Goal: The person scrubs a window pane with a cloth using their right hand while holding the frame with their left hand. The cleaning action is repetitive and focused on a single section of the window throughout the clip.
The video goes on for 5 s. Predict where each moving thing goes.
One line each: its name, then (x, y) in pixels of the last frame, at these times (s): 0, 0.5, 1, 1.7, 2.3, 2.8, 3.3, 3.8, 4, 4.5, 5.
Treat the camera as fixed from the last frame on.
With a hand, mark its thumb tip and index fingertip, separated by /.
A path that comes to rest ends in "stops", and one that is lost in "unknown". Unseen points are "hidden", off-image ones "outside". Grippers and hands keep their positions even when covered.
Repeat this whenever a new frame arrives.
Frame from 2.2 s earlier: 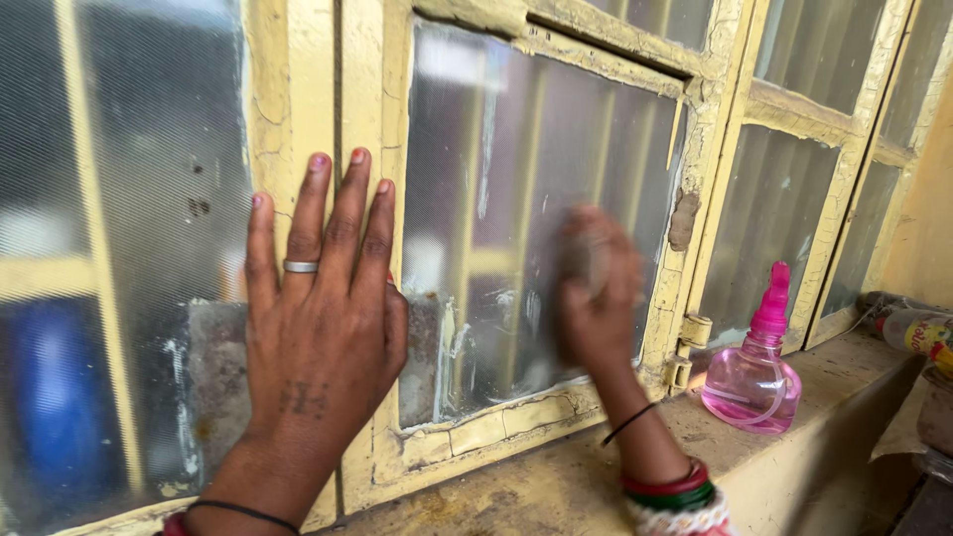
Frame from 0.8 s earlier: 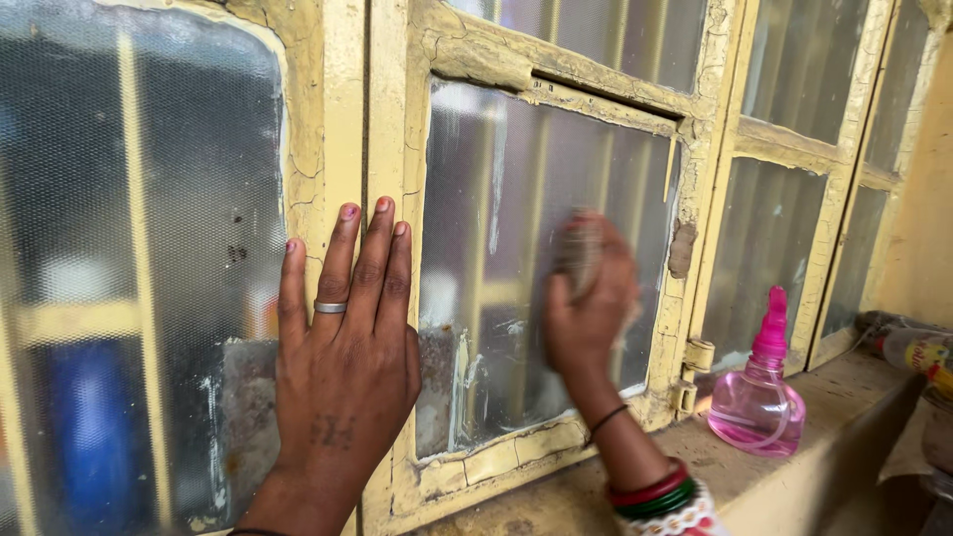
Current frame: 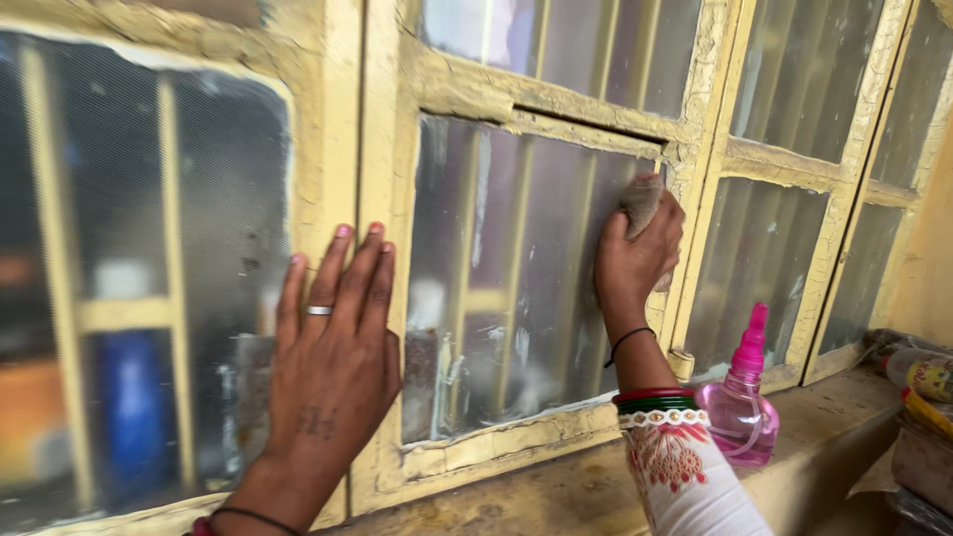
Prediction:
beige cleaning cloth: (642, 207) (438, 217) (642, 197) (457, 190) (638, 213) (448, 188) (650, 197) (447, 201) (445, 203) (648, 196) (432, 198)
left hand: (382, 329)/(385, 244) (412, 197)/(424, 125) (423, 205)/(427, 120) (433, 205)/(426, 125) (420, 186)/(401, 90) (420, 195)/(403, 95) (410, 186)/(401, 96) (399, 188)/(408, 98) (410, 186)/(405, 105) (402, 185)/(398, 104) (386, 194)/(404, 104)
right hand: (620, 217)/(653, 186) (413, 221)/(429, 150) (620, 213)/(652, 180) (451, 212)/(471, 142) (622, 229)/(640, 179) (447, 215)/(441, 134) (635, 218)/(659, 175) (439, 220)/(464, 153) (443, 235)/(452, 153) (632, 214)/(655, 178) (421, 222)/(437, 150)

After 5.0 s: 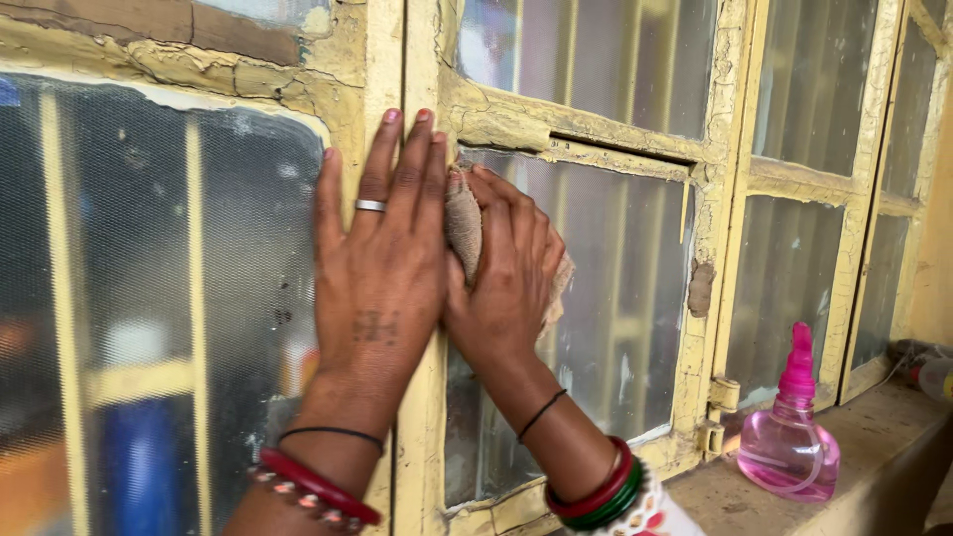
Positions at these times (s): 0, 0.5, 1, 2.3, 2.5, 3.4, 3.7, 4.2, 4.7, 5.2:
beige cleaning cloth: (466, 229) (641, 212) (540, 222) (465, 329) (504, 478) (544, 202) (680, 206) (536, 246) (692, 220) (660, 256)
left hand: (419, 227)/(439, 132) (380, 243)/(427, 161) (384, 245)/(430, 154) (410, 286)/(417, 175) (385, 277)/(424, 180) (518, 192)/(532, 127) (515, 154)/(522, 84) (507, 158)/(525, 84) (499, 159)/(523, 92) (503, 186)/(529, 111)
right hand: (454, 256)/(472, 178) (626, 236)/(655, 190) (528, 249)/(553, 186) (467, 355)/(460, 284) (488, 529)/(437, 490) (533, 236)/(556, 160) (665, 230)/(694, 187) (528, 276)/(564, 215) (666, 232)/(699, 206) (632, 257)/(682, 242)

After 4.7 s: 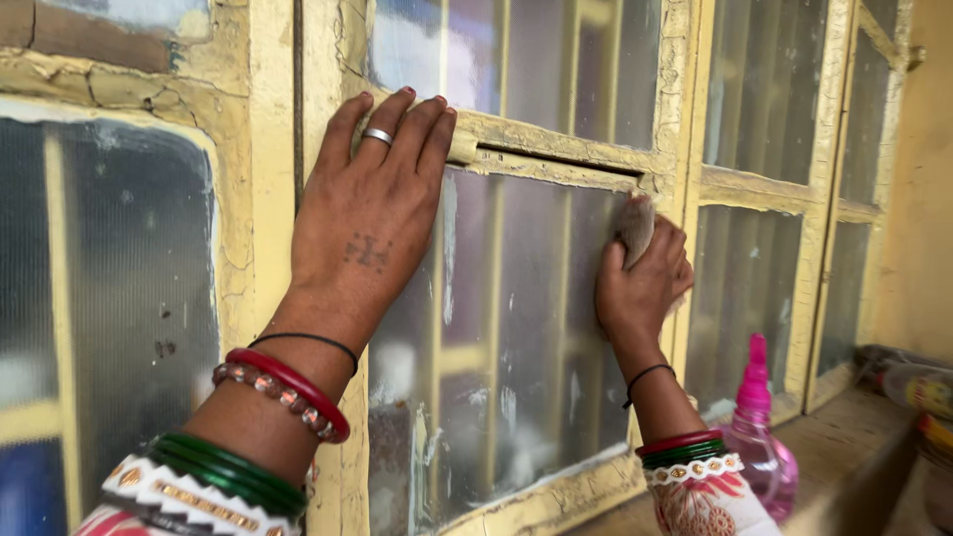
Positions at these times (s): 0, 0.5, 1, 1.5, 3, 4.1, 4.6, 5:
beige cleaning cloth: (637, 232) (607, 269) (474, 235) (634, 340) (389, 262) (405, 332) (574, 310) (537, 339)
left hand: (417, 175)/(438, 106) (420, 204)/(442, 126) (449, 221)/(445, 174) (443, 266)/(440, 215) (350, 375)/(345, 285) (377, 368)/(352, 282) (331, 371)/(353, 302) (311, 390)/(366, 324)
right hand: (612, 245)/(644, 218) (578, 271)/(629, 254) (463, 267)/(476, 196) (608, 352)/(648, 333) (378, 295)/(393, 216) (395, 365)/(424, 292) (564, 335)/(595, 286) (523, 349)/(548, 298)

